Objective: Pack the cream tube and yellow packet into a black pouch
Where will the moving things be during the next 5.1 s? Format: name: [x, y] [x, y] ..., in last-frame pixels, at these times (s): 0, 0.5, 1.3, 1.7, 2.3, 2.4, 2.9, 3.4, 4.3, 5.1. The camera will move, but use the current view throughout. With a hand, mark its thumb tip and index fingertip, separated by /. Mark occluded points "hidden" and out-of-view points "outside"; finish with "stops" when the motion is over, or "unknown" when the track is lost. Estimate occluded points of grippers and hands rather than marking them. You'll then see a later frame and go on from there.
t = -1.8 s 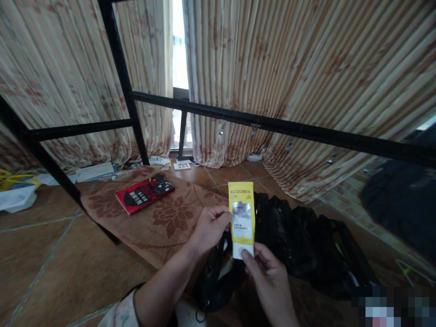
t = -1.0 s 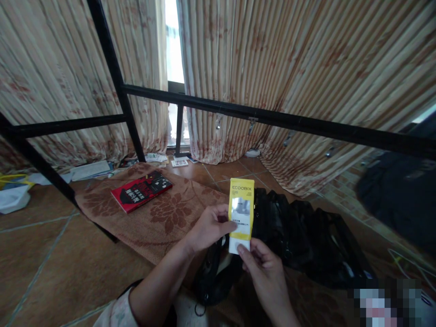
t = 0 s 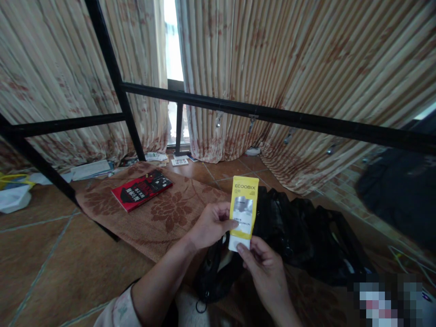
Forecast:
yellow and white packet: [243, 213] [243, 213] [243, 213] [243, 213] [242, 213] [241, 213] [231, 210] [239, 212] [238, 214] [238, 215]
left hand: [247, 227]/[247, 218] [246, 239]/[249, 223] [246, 239]/[248, 224] [246, 241]/[248, 223] [248, 235]/[244, 218] [247, 232]/[243, 214] [243, 221]/[240, 216] [240, 222]/[244, 214] [239, 223]/[244, 215] [236, 235]/[245, 215]
right hand: [238, 245]/[236, 244] [238, 244]/[236, 242] [239, 245]/[236, 243] [239, 245]/[237, 242] [239, 244]/[236, 243] [239, 244]/[236, 240] [233, 251]/[237, 230] stops

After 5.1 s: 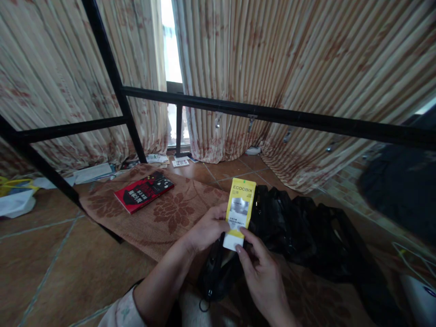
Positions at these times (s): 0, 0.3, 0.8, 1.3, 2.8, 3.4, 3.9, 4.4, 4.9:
yellow and white packet: [239, 214] [239, 215] [238, 215] [236, 216] [227, 221] [228, 236] [231, 247] [226, 258] [228, 250]
black mesh pouch: [219, 268] [219, 268] [219, 268] [219, 268] [219, 268] [219, 268] [219, 268] [228, 252] [227, 250]
left hand: [238, 234]/[246, 215] [238, 231]/[245, 216] [237, 221]/[243, 214] [236, 215]/[240, 211] [231, 206]/[244, 217] [231, 239]/[228, 242] [236, 234]/[232, 239] [235, 232]/[234, 221] [230, 215]/[229, 208]
right hand: [241, 248]/[240, 230] [240, 247]/[245, 226] [240, 247]/[244, 226] [239, 247]/[244, 226] [235, 260]/[221, 262] [246, 263]/[238, 264] [257, 249]/[245, 243] [237, 256]/[234, 260] [244, 245]/[243, 239]

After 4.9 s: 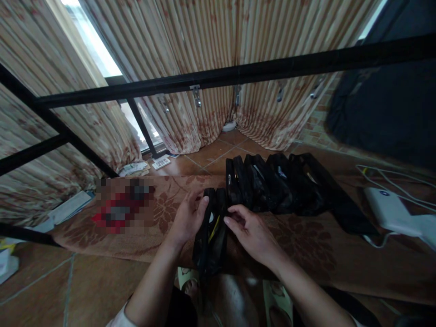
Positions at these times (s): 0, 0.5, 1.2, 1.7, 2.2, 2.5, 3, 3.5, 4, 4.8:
yellow and white packet: [214, 229] [212, 231] hidden hidden hidden hidden hidden [225, 238] [218, 234] [217, 236]
left hand: [207, 197]/[207, 191] [198, 235]/[200, 214] [204, 267]/[210, 249] [206, 259]/[213, 258] [208, 260]/[215, 254] [209, 262]/[214, 257] [211, 257]/[216, 261] [201, 277]/[202, 248] [196, 268]/[203, 251] [199, 262]/[210, 259]
right hand: [226, 219]/[226, 213] [236, 246]/[235, 226] [216, 263]/[209, 251] [214, 263]/[208, 253] [216, 260]/[208, 263] [216, 261]/[207, 263] [217, 258]/[212, 268] [212, 274]/[209, 251] [204, 265]/[202, 251] [203, 257]/[199, 264]

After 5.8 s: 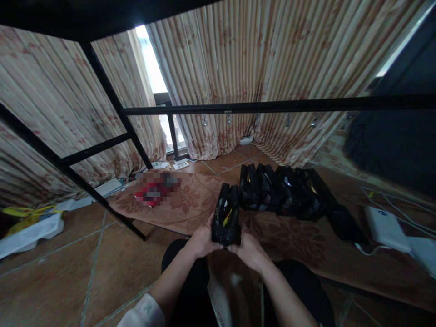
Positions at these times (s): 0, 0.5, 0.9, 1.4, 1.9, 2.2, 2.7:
yellow and white packet: [228, 217] [228, 215] [228, 203] [230, 184] stops
black mesh pouch: [226, 215] [226, 215] [226, 203] [229, 186] stops
left hand: [222, 248]/[218, 215] [222, 247]/[222, 220] [223, 230]/[222, 210] [225, 209]/[223, 192] [226, 208]/[225, 190] [224, 208]/[224, 191] [222, 213]/[219, 202]

